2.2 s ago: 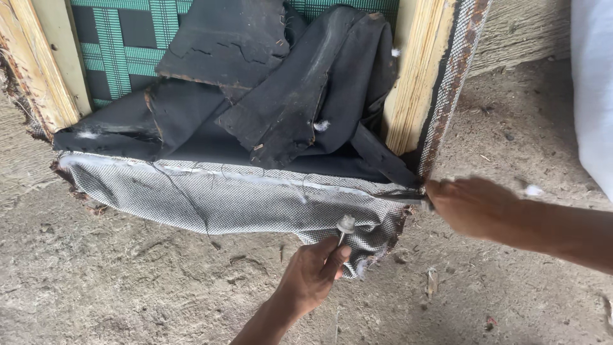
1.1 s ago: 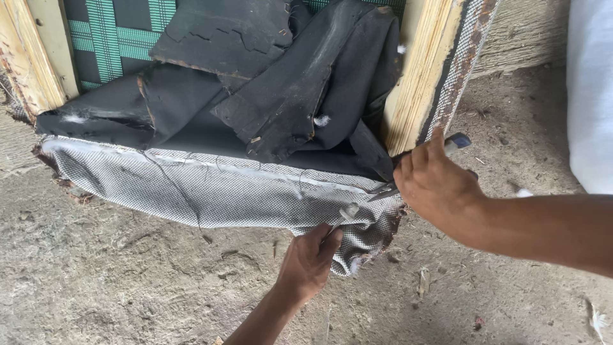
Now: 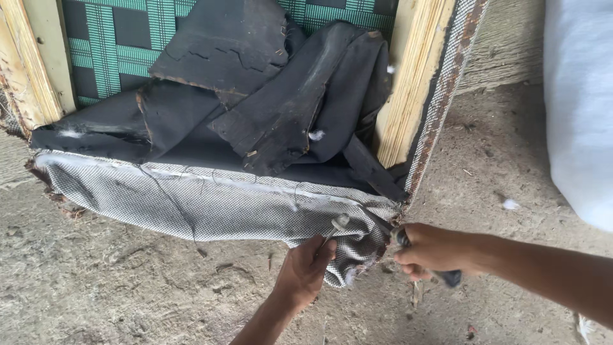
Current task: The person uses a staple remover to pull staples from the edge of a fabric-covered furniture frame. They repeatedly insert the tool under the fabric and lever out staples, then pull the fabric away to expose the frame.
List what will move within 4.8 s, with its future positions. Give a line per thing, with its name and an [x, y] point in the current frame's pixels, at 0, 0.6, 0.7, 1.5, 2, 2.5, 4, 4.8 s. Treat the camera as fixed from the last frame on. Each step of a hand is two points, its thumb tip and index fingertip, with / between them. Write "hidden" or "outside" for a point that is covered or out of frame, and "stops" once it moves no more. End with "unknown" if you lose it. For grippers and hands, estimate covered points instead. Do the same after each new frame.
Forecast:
blue-handled needle-nose pliers: [404, 238] [429, 211] [431, 212] [428, 202] [436, 209] [435, 207] [431, 201] [440, 229]
white-capped metal staple remover: [333, 232] [336, 236] [336, 235] [333, 243] [335, 244] [336, 245] [340, 243] [370, 239]
grey woven upholstery fabric: [225, 205] [233, 203] [235, 202] [233, 202] [238, 201] [242, 201] [250, 199] [263, 210]
left hand: [332, 239]/[330, 261] [332, 244]/[329, 266] [332, 244]/[330, 265] [331, 251]/[327, 272] [331, 254]/[329, 274] [333, 253]/[329, 274] [342, 249]/[336, 264] [365, 249]/[361, 271]
right hand: [395, 259]/[393, 252] [422, 230]/[435, 233] [421, 233]/[437, 238] [431, 218]/[444, 216] [447, 224]/[458, 223] [462, 226]/[460, 225] [434, 211]/[448, 206] [421, 233]/[442, 257]

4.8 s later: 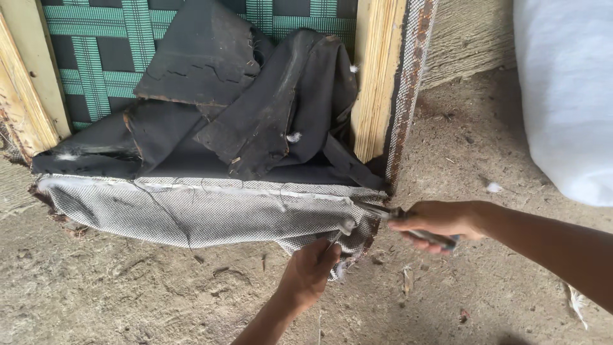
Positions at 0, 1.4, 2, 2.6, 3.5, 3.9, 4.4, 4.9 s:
blue-handled needle-nose pliers: [404, 219] [403, 206] [399, 240] [342, 260] [365, 256] [359, 267] [323, 284] [311, 257]
white-capped metal staple remover: [339, 235] [336, 243] [333, 243] [269, 200] [261, 184] [172, 133] [252, 184] [112, 131]
grey woven upholstery fabric: [216, 214] [221, 210] [227, 210] stops
left hand: [334, 245]/[333, 266] [333, 252]/[333, 273] [331, 253]/[329, 275] [272, 211]/[281, 226] [262, 188]/[258, 189] [186, 144]/[179, 144] [257, 196]/[246, 184] [128, 146]/[127, 147]
right hand: [386, 225]/[408, 246] [413, 224]/[415, 222] [394, 246]/[388, 253] [336, 264]/[322, 265] [357, 278]/[355, 268] [362, 293]/[355, 280] [333, 318]/[328, 305] [313, 281]/[313, 268]

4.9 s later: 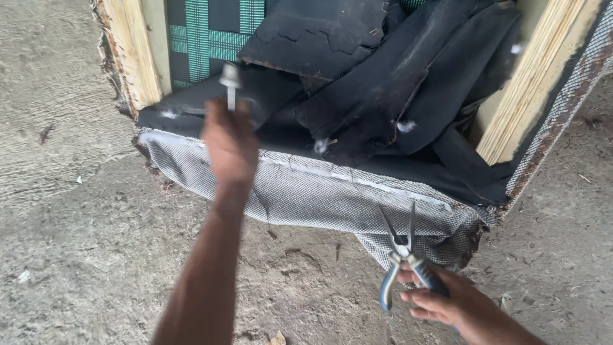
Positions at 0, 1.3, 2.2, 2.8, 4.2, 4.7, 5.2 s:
blue-handled needle-nose pliers: [406, 261] [612, 155] [604, 238] [518, 244] [526, 274] [532, 260] [558, 253]
white-capped metal staple remover: [231, 94] [406, 146] [492, 167] [445, 214] [470, 243] [495, 188] [478, 193]
grey woven upholstery fabric: [306, 196] [306, 196] [306, 196] [278, 189] [275, 187] [271, 184] [270, 191]
left hand: [243, 111]/[241, 113] [406, 170]/[401, 139] [490, 178]/[473, 180] [464, 237]/[445, 227] [486, 270]/[477, 265] [515, 211]/[485, 208] [478, 214]/[474, 216]
right hand: [409, 289]/[404, 272] [599, 190]/[577, 156] [577, 246]/[575, 232] [492, 259]/[497, 234] [526, 305]/[521, 259] [539, 302]/[525, 248] [580, 285]/[547, 248]

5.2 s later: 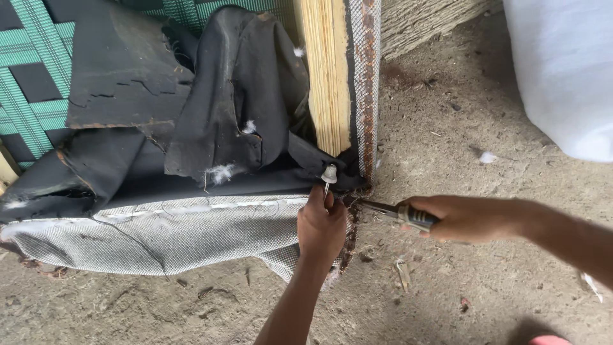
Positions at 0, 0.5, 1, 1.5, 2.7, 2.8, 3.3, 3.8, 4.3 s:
blue-handled needle-nose pliers: [404, 214] [422, 194] [392, 207] [417, 204] [394, 186] [386, 181] [409, 197] [404, 192] [401, 208]
white-capped metal staple remover: [328, 186] [328, 188] [341, 211] [339, 208] [342, 206] [335, 207] [312, 207] [382, 202] [284, 199]
left hand: [334, 203]/[330, 208] [340, 208]/[335, 208] [356, 213]/[345, 226] [358, 203]/[347, 216] [353, 212]/[360, 224] [346, 217]/[354, 229] [326, 217]/[329, 230] [383, 219]/[377, 204] [298, 206]/[306, 207]
right hand: [422, 236]/[400, 211] [444, 208]/[417, 198] [418, 224]/[392, 208] [434, 221]/[428, 215] [387, 200]/[403, 181] [383, 195]/[396, 175] [408, 219]/[418, 220] [400, 210]/[420, 213] [413, 220]/[415, 214]

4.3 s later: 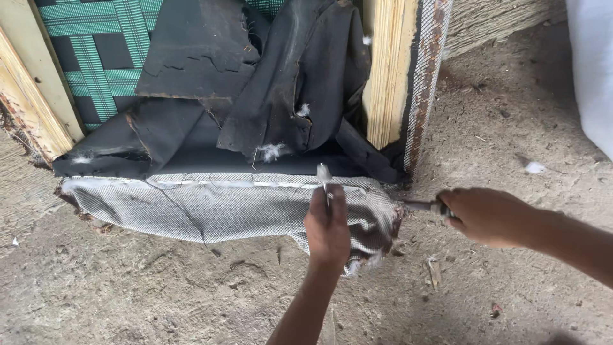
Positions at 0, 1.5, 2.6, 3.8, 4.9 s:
blue-handled needle-nose pliers: [437, 208] [403, 251] [321, 302] [392, 297] [357, 230]
white-capped metal staple remover: [325, 185] [297, 181] [309, 151] [278, 203] [224, 164]
thin white tack strip: [297, 186] [297, 186] [304, 210] [263, 191] [254, 203]
left hand: [338, 192]/[345, 195] [302, 183]/[297, 187] [319, 166]/[302, 154] [294, 216]/[287, 211] [238, 164]/[237, 153]
right hand: [449, 221]/[451, 216] [394, 238]/[377, 248] [311, 286]/[311, 284] [401, 317]/[405, 314] [347, 251]/[355, 249]

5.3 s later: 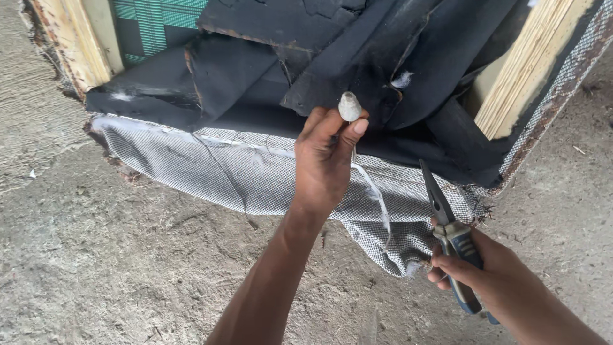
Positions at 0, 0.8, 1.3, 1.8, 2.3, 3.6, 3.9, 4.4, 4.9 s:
blue-handled needle-nose pliers: [453, 238] [433, 152] [405, 57] [424, 7] [399, 39] [458, 174] [451, 209] [457, 224] [464, 221]
white-capped metal staple remover: [351, 121] [350, 120] [360, 114] [364, 97] [368, 103] [370, 137] [356, 141] [356, 136] [376, 115]
left hand: [367, 123]/[365, 113] [367, 126]/[358, 126] [374, 121]/[364, 118] [376, 113]/[365, 117] [375, 110]/[368, 117] [381, 141]/[379, 138] [376, 149]/[374, 155] [382, 148]/[387, 142] [398, 125]/[387, 126]
right hand: [436, 258]/[438, 251] [430, 195]/[438, 131] [391, 106]/[380, 28] [404, 57]/[394, 1] [426, 80]/[419, 35] [445, 209]/[464, 158] [444, 240]/[460, 195] [447, 250]/[461, 213] [454, 247]/[470, 208]

